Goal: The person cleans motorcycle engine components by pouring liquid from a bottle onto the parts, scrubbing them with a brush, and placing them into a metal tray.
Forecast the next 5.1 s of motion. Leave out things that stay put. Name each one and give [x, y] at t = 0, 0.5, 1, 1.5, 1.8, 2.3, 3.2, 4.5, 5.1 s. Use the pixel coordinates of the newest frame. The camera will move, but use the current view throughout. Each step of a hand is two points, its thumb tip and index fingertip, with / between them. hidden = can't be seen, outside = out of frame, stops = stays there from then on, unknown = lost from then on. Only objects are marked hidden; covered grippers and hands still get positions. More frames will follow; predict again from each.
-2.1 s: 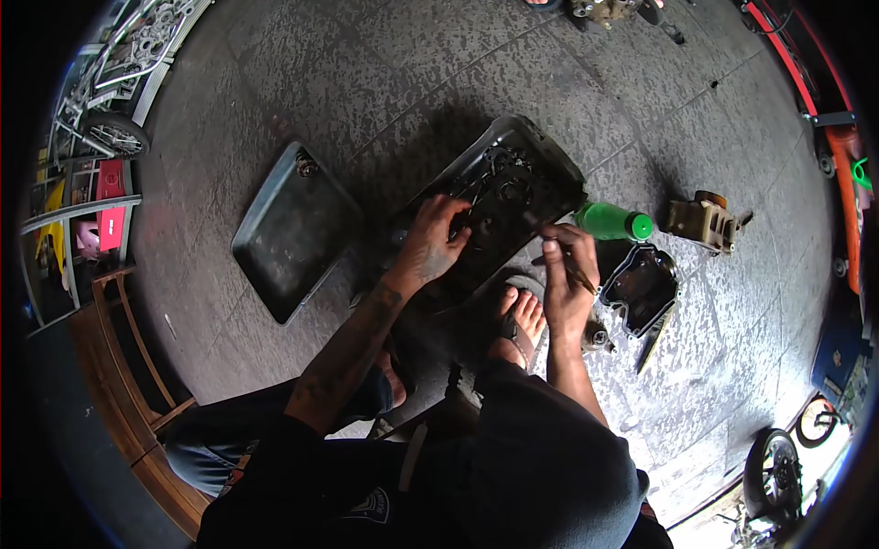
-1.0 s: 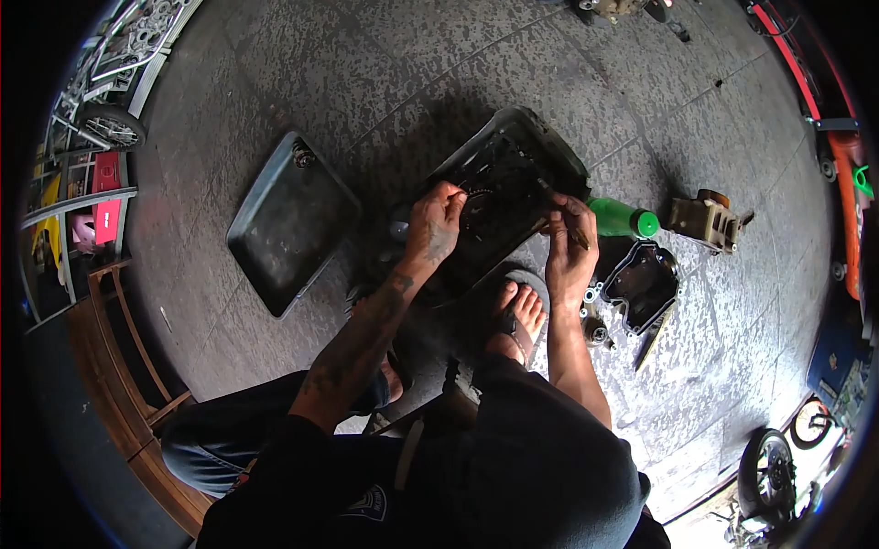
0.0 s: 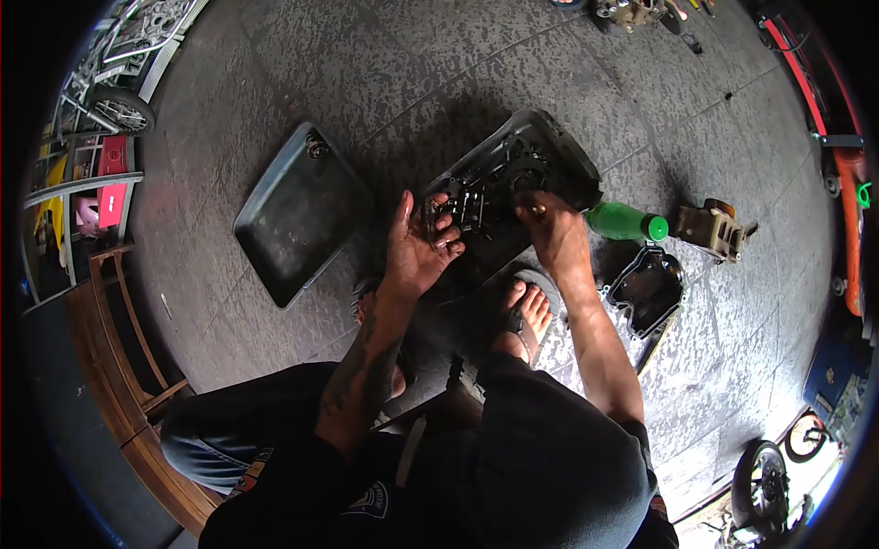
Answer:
round metal sprocket gear: [434, 217] [438, 232] [450, 222] [463, 215] stops
purple-handled paintbrush: [530, 210] [532, 206] [531, 202] [517, 183] [506, 186] [515, 186] [532, 182] [523, 175] [492, 196]
left hand: [403, 195]/[444, 198] [419, 198]/[462, 191] [425, 192]/[467, 192] [431, 187]/[472, 186] [429, 196]/[474, 191] [427, 198]/[471, 191] [419, 198]/[460, 188] [426, 194]/[470, 190] [442, 195]/[456, 194]
right hand: [523, 211]/[526, 196] [523, 202]/[525, 188] [526, 205]/[532, 199] [505, 193]/[512, 186] [496, 188]/[505, 181] [490, 195]/[493, 185] [509, 196]/[516, 187] [507, 186]/[514, 182] [496, 199]/[506, 194]

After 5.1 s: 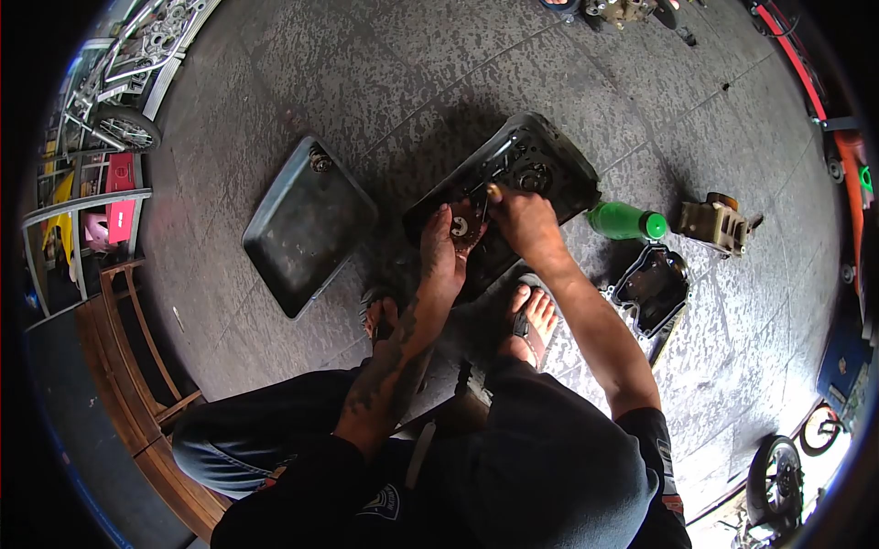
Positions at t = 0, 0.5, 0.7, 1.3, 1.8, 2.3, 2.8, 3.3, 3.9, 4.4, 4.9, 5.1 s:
purple-handled paintbrush: [492, 202] [520, 210] [538, 194] [509, 197] [504, 205] [515, 190] [499, 200] [513, 198] [510, 194] [514, 204] [510, 202] [532, 187]
left hand: [443, 203]/[456, 202] [446, 197]/[480, 194] [438, 196]/[478, 189] [424, 202]/[466, 192] [419, 202]/[465, 190] [418, 203]/[456, 189] [413, 206]/[450, 184] [409, 210]/[446, 187] [412, 210]/[452, 188] [415, 208]/[459, 191] [422, 200]/[470, 189] [426, 199]/[473, 197]
right hand: [495, 205]/[505, 199] [505, 214]/[509, 206] [514, 199]/[519, 190] [498, 201]/[505, 193] [490, 204]/[495, 197] [502, 204]/[509, 199] [492, 208]/[498, 199] [499, 205]/[506, 195] [505, 201]/[515, 194] [495, 213]/[497, 203] [497, 208]/[501, 197] [508, 195]/[511, 185]

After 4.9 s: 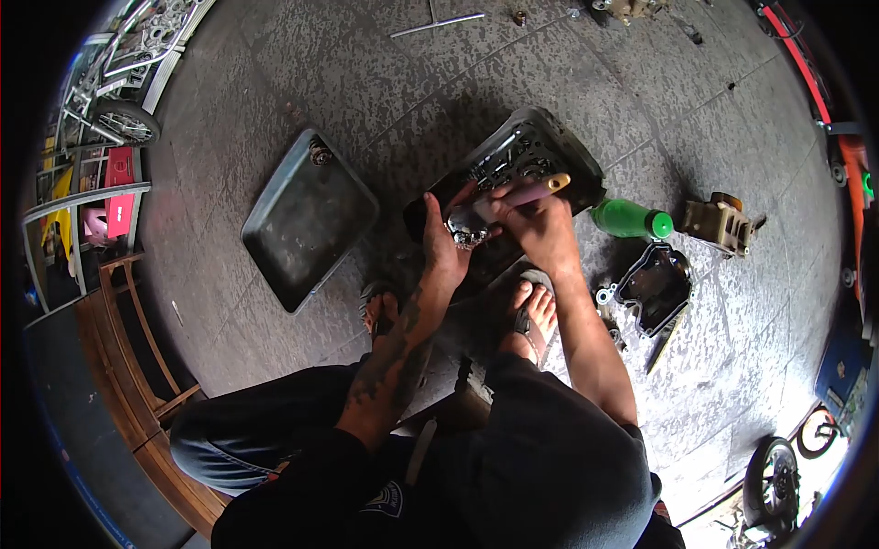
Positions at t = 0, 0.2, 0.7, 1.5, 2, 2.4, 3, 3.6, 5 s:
round metal sprocket gear: [467, 229] [467, 227] [462, 225] [454, 216] [451, 232] [460, 237] [466, 222] [476, 222] [478, 228]
purple-handled paintbrush: [514, 198] [536, 182] [515, 197] [537, 190] [534, 201] stops
green plastic bottle: [630, 218] [630, 218] [630, 218] [630, 218] [630, 218] [630, 218] [576, 268] [562, 264] [555, 271]
left hand: [424, 194]/[472, 183] [428, 193]/[475, 191] [425, 191]/[471, 183] [436, 198]/[453, 180] [419, 210]/[456, 199] [425, 215]/[468, 206] [431, 202]/[473, 189] [448, 197]/[486, 193] [453, 201]/[489, 198]
right hand: [501, 203]/[505, 193] [512, 190]/[515, 180] [507, 199]/[515, 190] [520, 194]/[529, 187] [570, 218]/[597, 192] [592, 229]/[644, 225] [601, 310]/[620, 259] [599, 308]/[608, 251] [589, 319]/[603, 263]

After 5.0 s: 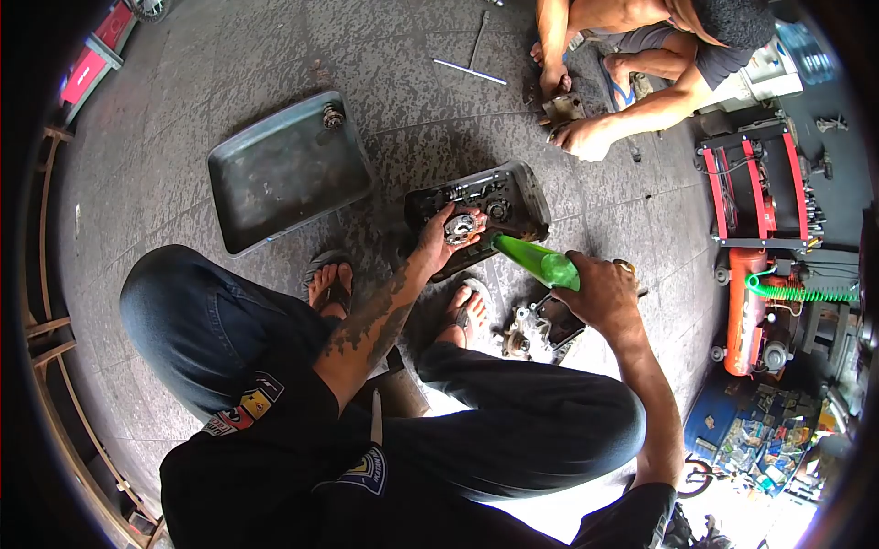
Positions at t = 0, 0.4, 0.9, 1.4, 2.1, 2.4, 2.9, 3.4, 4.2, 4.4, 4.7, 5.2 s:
green plastic bottle: [537, 261] [528, 266] [533, 273] [530, 266] [540, 261] [540, 258] [537, 270] [531, 271] [542, 269] [539, 268] [535, 273] [521, 283]
right hand: [558, 292]/[571, 259] [552, 296]/[563, 268] [556, 298]/[568, 274] [552, 295]/[564, 270] [558, 291]/[575, 265] [559, 289]/[573, 263] [558, 298]/[572, 274] [552, 302]/[564, 274] [563, 299]/[574, 271] [560, 300]/[572, 268] [555, 303]/[567, 267] [531, 316]/[550, 282]

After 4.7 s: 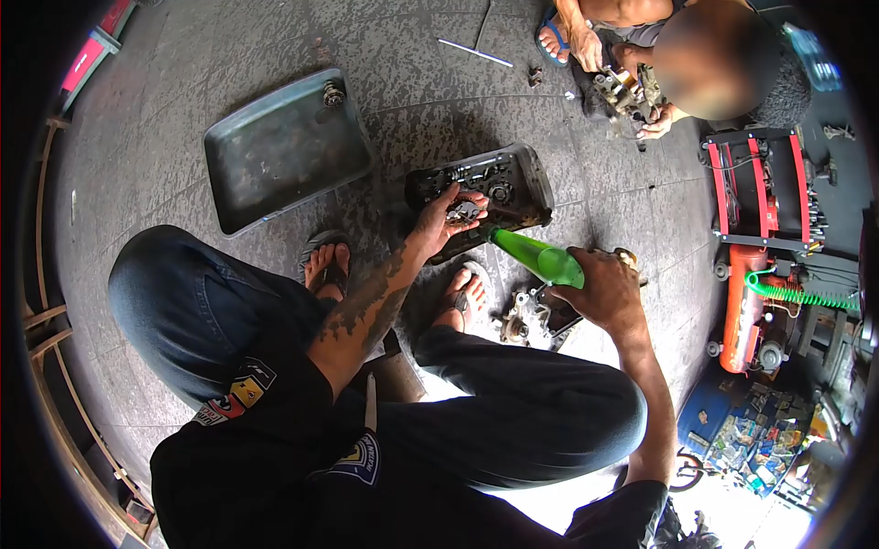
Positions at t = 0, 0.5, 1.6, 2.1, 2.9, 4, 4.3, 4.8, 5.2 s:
round metal sprocket gear: [463, 211] [462, 212] [480, 202] [304, 112] [309, 106] stops
green plastic bottle: [538, 258] [524, 268] [557, 272] [567, 280] [557, 269] [578, 242] stops
left hand: [454, 183]/[480, 197] [460, 192]/[471, 188] [494, 211]/[486, 167] [321, 117]/[293, 87] [316, 125]/[291, 97] [434, 121]/[433, 99] [461, 173]/[470, 157] [475, 206]/[481, 197] [482, 215]/[490, 204]
right hand: [557, 290]/[571, 254] [533, 302]/[552, 268] [528, 282]/[552, 277] [541, 288]/[559, 282] [532, 274]/[552, 277] [555, 238]/[581, 246] [553, 245]/[581, 257] [508, 275]/[509, 262] [506, 220]/[511, 212]

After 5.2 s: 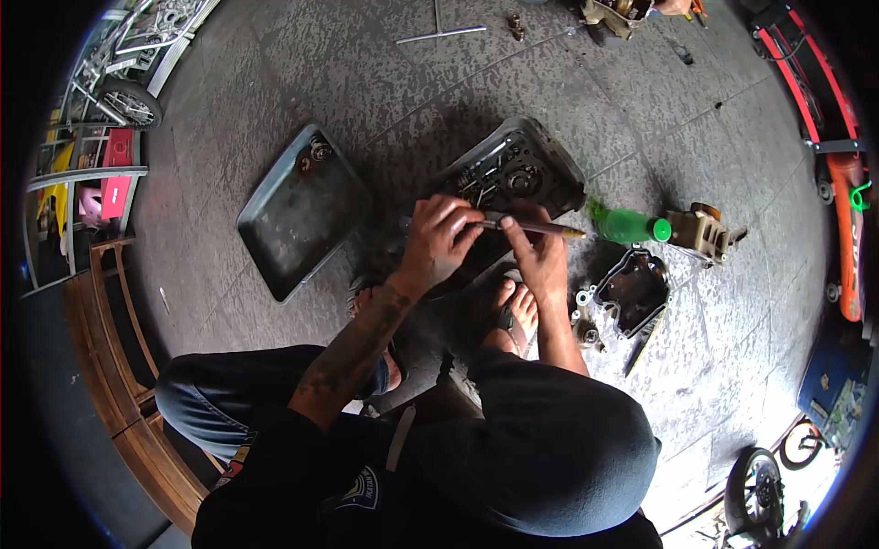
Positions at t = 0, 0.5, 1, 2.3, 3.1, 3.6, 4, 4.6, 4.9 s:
purple-handled paintbrush: [525, 225] [544, 212] [536, 215] [534, 193] [519, 196] [500, 199] [501, 200] [493, 208] [490, 223]
left hand: [478, 230]/[478, 216] [439, 203]/[442, 189] [469, 213]/[459, 197] [457, 206]/[462, 201] [437, 189]/[462, 195] [443, 197]/[477, 189] [434, 195]/[470, 183] [427, 188]/[464, 179] [432, 187]/[464, 189]
right hand: [508, 226]/[520, 210] [530, 210]/[533, 204] [525, 217]/[530, 210] [516, 195]/[523, 191] [509, 195]/[515, 191] [494, 200]/[504, 195] [494, 202]/[508, 198] [487, 210]/[497, 203] [485, 224]/[488, 216]

